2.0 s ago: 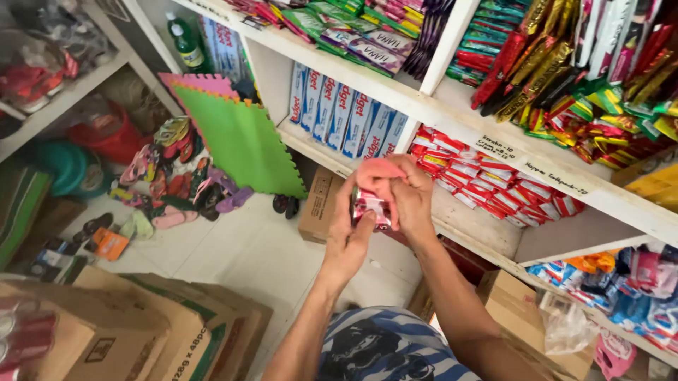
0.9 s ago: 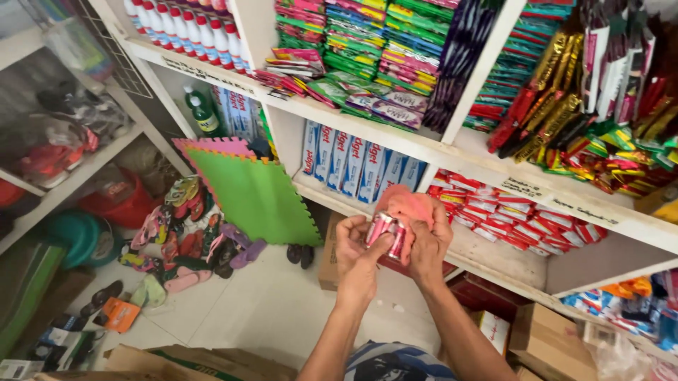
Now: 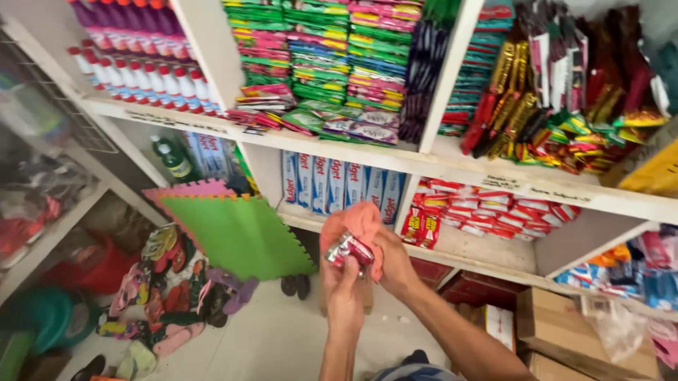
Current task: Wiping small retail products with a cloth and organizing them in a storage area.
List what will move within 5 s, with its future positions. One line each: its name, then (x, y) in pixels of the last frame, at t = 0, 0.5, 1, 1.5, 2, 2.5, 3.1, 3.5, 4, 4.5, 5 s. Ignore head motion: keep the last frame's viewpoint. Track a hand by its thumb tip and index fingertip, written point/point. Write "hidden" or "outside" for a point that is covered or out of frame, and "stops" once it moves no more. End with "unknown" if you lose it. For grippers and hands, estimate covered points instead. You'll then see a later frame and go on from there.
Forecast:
pink cloth: (357, 224) (379, 217) (355, 221) (385, 208) (380, 240) (369, 239) (380, 230) (384, 250) (387, 239) (394, 238) (403, 233)
red battery two-pack: (351, 252) (345, 244) (361, 255) (376, 266) (381, 279) (370, 279) (376, 272) (364, 285) (371, 281) (380, 275) (387, 272)
left hand: (353, 261)/(343, 238) (334, 244)/(338, 222) (335, 255)/(330, 229) (360, 254)/(367, 248) (365, 257)/(380, 257) (337, 262)/(356, 249) (351, 253)/(368, 251) (328, 251)/(344, 248) (340, 253)/(368, 263) (355, 248)/(373, 242) (373, 232)/(384, 234)
right hand: (373, 240)/(361, 227) (368, 251)/(381, 217) (347, 274)/(333, 237) (383, 241)/(374, 228) (380, 252)/(366, 247) (367, 255)/(364, 247) (384, 236)/(367, 235) (382, 279)/(377, 256) (378, 270)/(371, 266) (395, 239)/(386, 227) (390, 254)/(389, 239)

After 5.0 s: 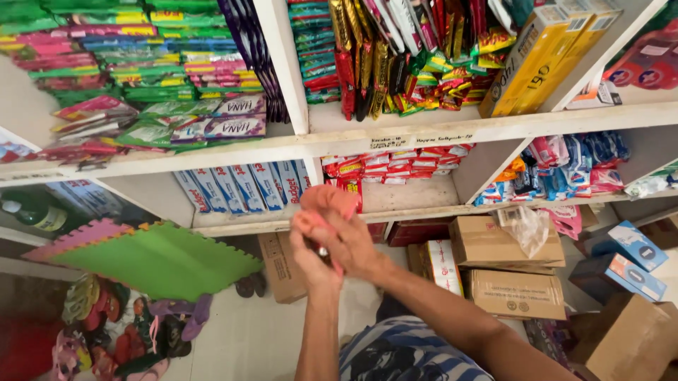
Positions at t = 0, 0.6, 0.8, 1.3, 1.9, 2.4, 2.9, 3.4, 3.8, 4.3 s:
pink cloth: (323, 208) (307, 231) (286, 254) (298, 226) (296, 244) (305, 225) (299, 225) (295, 234) (303, 229) (308, 216)
red battery two-pack: (322, 251) hidden hidden hidden hidden (305, 267) (307, 261) (301, 267) (307, 270) (286, 251)
left hand: (296, 216)/(309, 213) (275, 237)/(286, 234) (272, 241)/(283, 235) (273, 234)/(286, 228) (266, 240)/(296, 222) (267, 229)/(286, 217) (266, 246)/(286, 240) (262, 249)/(280, 243) (266, 241)/(284, 244) (256, 245)/(279, 237)
right hand: (315, 235)/(311, 219) (301, 253)/(302, 250) (289, 294)/(274, 273) (290, 259)/(290, 231) (300, 285)/(281, 257) (297, 260)/(293, 241) (307, 230)/(301, 214) (300, 242)/(295, 220) (298, 261)/(293, 247) (319, 257)/(302, 244)

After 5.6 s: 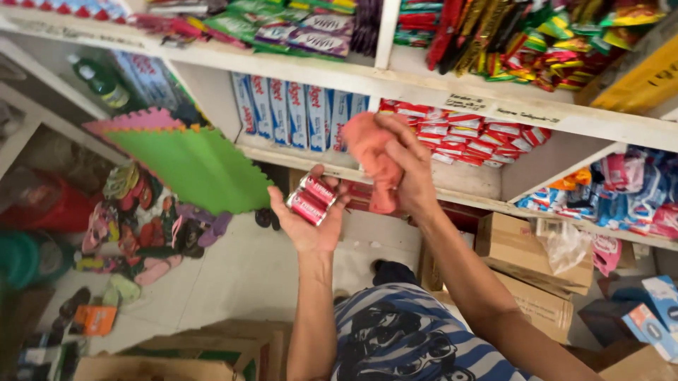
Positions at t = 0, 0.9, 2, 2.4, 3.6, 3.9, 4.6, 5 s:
pink cloth: (372, 157) (315, 195) (332, 193) (329, 186) (327, 186) (323, 177) (323, 188) (341, 189)
red battery two-pack: (312, 199) hidden (339, 214) (336, 212) (326, 203) (323, 201) (331, 196) (336, 193)
left hand: (265, 190)/(319, 168) (294, 190)/(328, 180) (302, 190)/(339, 174) (301, 183)/(318, 177) (327, 185)/(340, 195) (302, 180)/(315, 176) (318, 178)/(331, 181) (349, 180)/(341, 171)
right hand: (390, 143)/(379, 117) (312, 226)/(302, 200) (332, 188)/(331, 209) (328, 188)/(331, 209) (330, 179)/(328, 198) (325, 194)/(312, 185) (324, 201)/(311, 176) (353, 178)/(344, 157)

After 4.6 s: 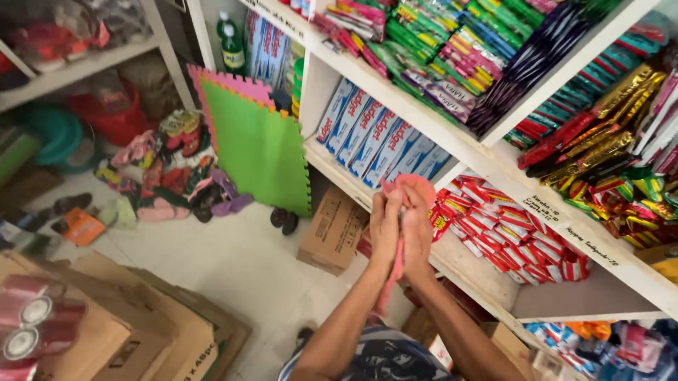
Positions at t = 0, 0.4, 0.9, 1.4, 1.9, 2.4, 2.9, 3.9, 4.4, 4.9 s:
pink cloth: (411, 199) (415, 209) (421, 219) (404, 221) (410, 198) (429, 203) (424, 229) (421, 211) (414, 212) (399, 182)
red battery two-pack: (402, 211) (410, 210) (419, 210) (396, 208) hidden hidden hidden (395, 227) (389, 224) (390, 218)
left hand: (398, 192)/(399, 201) (433, 204)/(421, 196) (408, 189)/(414, 190) (371, 181)/(389, 190) (385, 189)/(378, 184) (416, 190)/(416, 184) (423, 185)/(429, 178) (393, 200)/(398, 193) (386, 198)/(387, 188) (375, 197)/(388, 192)
right hand: (409, 209)/(403, 186) (435, 204)/(430, 185) (437, 191)/(418, 186) (422, 187)/(410, 195) (404, 193)/(403, 179) (413, 189)/(416, 168) (414, 184)/(410, 180) (399, 240)/(413, 210) (400, 237)/(409, 209) (406, 192)/(384, 178)

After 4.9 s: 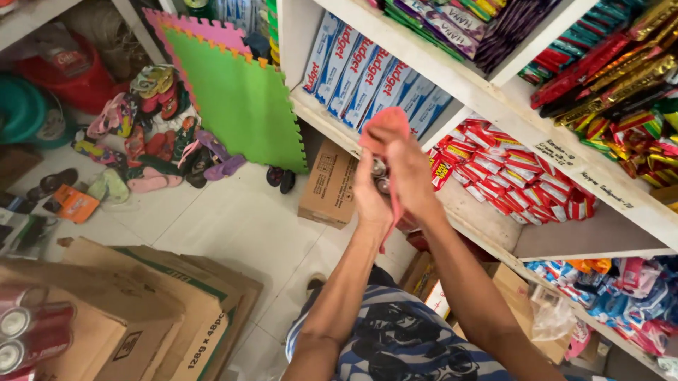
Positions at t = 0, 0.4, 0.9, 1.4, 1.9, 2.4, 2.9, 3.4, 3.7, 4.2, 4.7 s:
pink cloth: (387, 135) (377, 157) (378, 170) (360, 160) (376, 150) (366, 143) (356, 140) (382, 138) (389, 140) (374, 122) (399, 70)
red battery two-pack: (380, 175) (377, 178) (371, 182) (360, 184) (367, 170) (363, 172) (369, 167) (376, 162) (375, 163) (361, 167) (382, 122)
left hand: (363, 153)/(377, 146) (345, 137)/(368, 136) (356, 148)/(366, 156) (335, 147)/(352, 145) (350, 144)/(362, 147) (360, 145)/(369, 139) (345, 153)/(367, 145) (408, 181)/(383, 135) (406, 181)/(382, 134) (352, 173)/(364, 144) (390, 136)/(380, 66)
right hand: (395, 147)/(371, 131) (374, 196)/(358, 174) (379, 162)/(375, 139) (367, 177)/(364, 149) (386, 147)/(382, 137) (379, 147)/(377, 125) (368, 148)/(358, 128) (398, 133)/(385, 145) (398, 118)/(396, 146) (382, 117)/(382, 117) (398, 140)/(411, 85)

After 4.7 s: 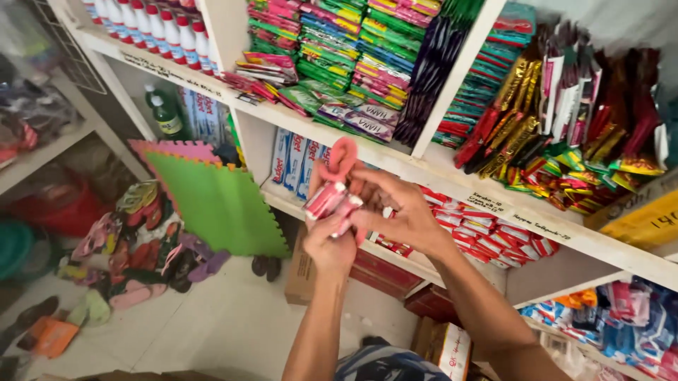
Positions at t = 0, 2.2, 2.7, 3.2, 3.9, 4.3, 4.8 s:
pink cloth: (339, 164) (346, 179) (362, 185) (329, 209) (218, 342) (217, 327) (221, 302)
left hand: (341, 218)/(325, 162) (326, 159)/(332, 140) (341, 163)/(336, 153) (302, 193)/(293, 195) outside/(148, 377) outside outside

